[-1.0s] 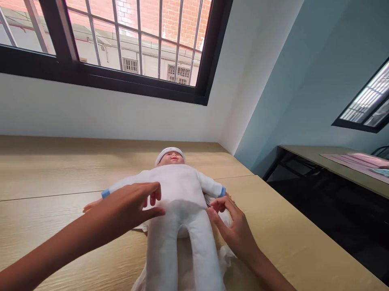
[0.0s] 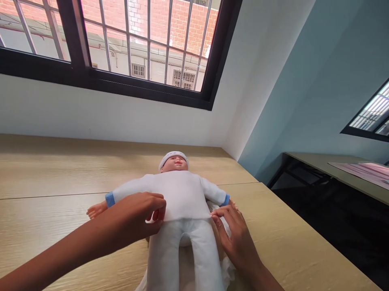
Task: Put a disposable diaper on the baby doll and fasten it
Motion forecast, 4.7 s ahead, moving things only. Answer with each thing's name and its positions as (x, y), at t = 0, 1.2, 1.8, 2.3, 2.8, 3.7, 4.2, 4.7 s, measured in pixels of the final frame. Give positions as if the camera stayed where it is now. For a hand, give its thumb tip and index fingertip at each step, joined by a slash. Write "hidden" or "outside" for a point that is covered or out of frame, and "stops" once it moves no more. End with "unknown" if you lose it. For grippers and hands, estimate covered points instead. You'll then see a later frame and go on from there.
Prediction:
white disposable diaper with colorful print: (186, 263) (186, 263) (186, 263) (186, 263) (186, 263) (186, 263) (186, 263) (193, 279)
left hand: (157, 221)/(155, 228) (161, 220)/(155, 230) (148, 215)/(144, 222) (146, 232)/(150, 244) (147, 236)/(150, 243) (143, 237)/(150, 228) unknown
right hand: (217, 218)/(212, 220) (214, 221)/(211, 224) (217, 216)/(212, 214) (209, 219)/(204, 211) (208, 224)/(202, 209) (211, 219)/(202, 210) (194, 275)/(206, 222) (216, 266)/(202, 220)

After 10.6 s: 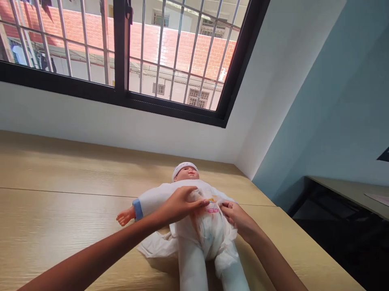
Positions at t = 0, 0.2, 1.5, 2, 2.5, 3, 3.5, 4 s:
white disposable diaper with colorful print: hidden (208, 224) (203, 226) (196, 230) (211, 237) (212, 238) (214, 235) (194, 214)

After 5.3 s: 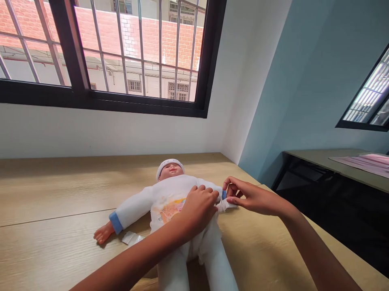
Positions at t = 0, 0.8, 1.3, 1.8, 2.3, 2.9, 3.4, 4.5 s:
white disposable diaper with colorful print: (177, 213) (181, 222) (180, 220) (181, 220) (180, 220) (181, 221) (183, 222) (189, 222)
left hand: (214, 206)/(212, 210) (229, 247)/(222, 235) (231, 253)/(224, 230) (240, 248)/(230, 221) (243, 257)/(227, 228) (233, 250)/(230, 237) (238, 254)/(232, 230) unknown
right hand: (228, 199)/(225, 195) (209, 198)/(208, 191) (202, 196)/(204, 186) (218, 192)/(215, 184) (211, 194)/(210, 187) (197, 194)/(196, 190) (213, 175)/(208, 175) (121, 268)/(120, 252)

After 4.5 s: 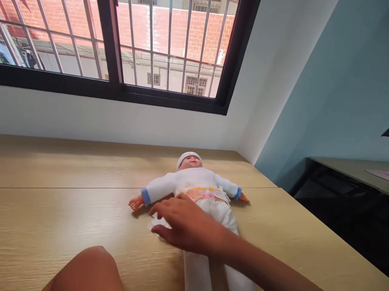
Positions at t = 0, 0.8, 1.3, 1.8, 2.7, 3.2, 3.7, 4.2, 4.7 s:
right hand: (156, 229)/(155, 218) (171, 226)/(165, 221) (191, 198)/(189, 195) (199, 192)/(201, 186) (203, 201)/(202, 192) (206, 195)/(204, 185) (198, 208)/(194, 193) (217, 195)/(225, 182) (225, 190)/(226, 182)

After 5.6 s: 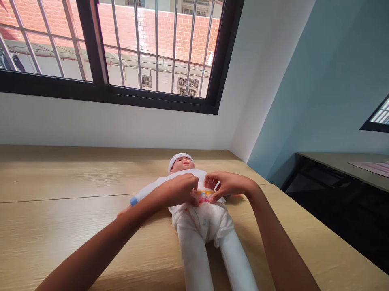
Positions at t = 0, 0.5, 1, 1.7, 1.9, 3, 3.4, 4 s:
left hand: (196, 205)/(195, 196) (194, 209)/(190, 202) (196, 207)/(194, 198) (195, 205)/(184, 200) (194, 209)/(185, 200) (196, 205)/(185, 193) (193, 201)/(188, 191) (199, 177)/(189, 164)
right hand: (211, 204)/(208, 191) (208, 207)/(213, 195) (211, 207)/(216, 194) (219, 201)/(215, 193) (216, 204)/(217, 196) (210, 199)/(215, 197) (209, 196)/(207, 192) (200, 188)/(199, 188)

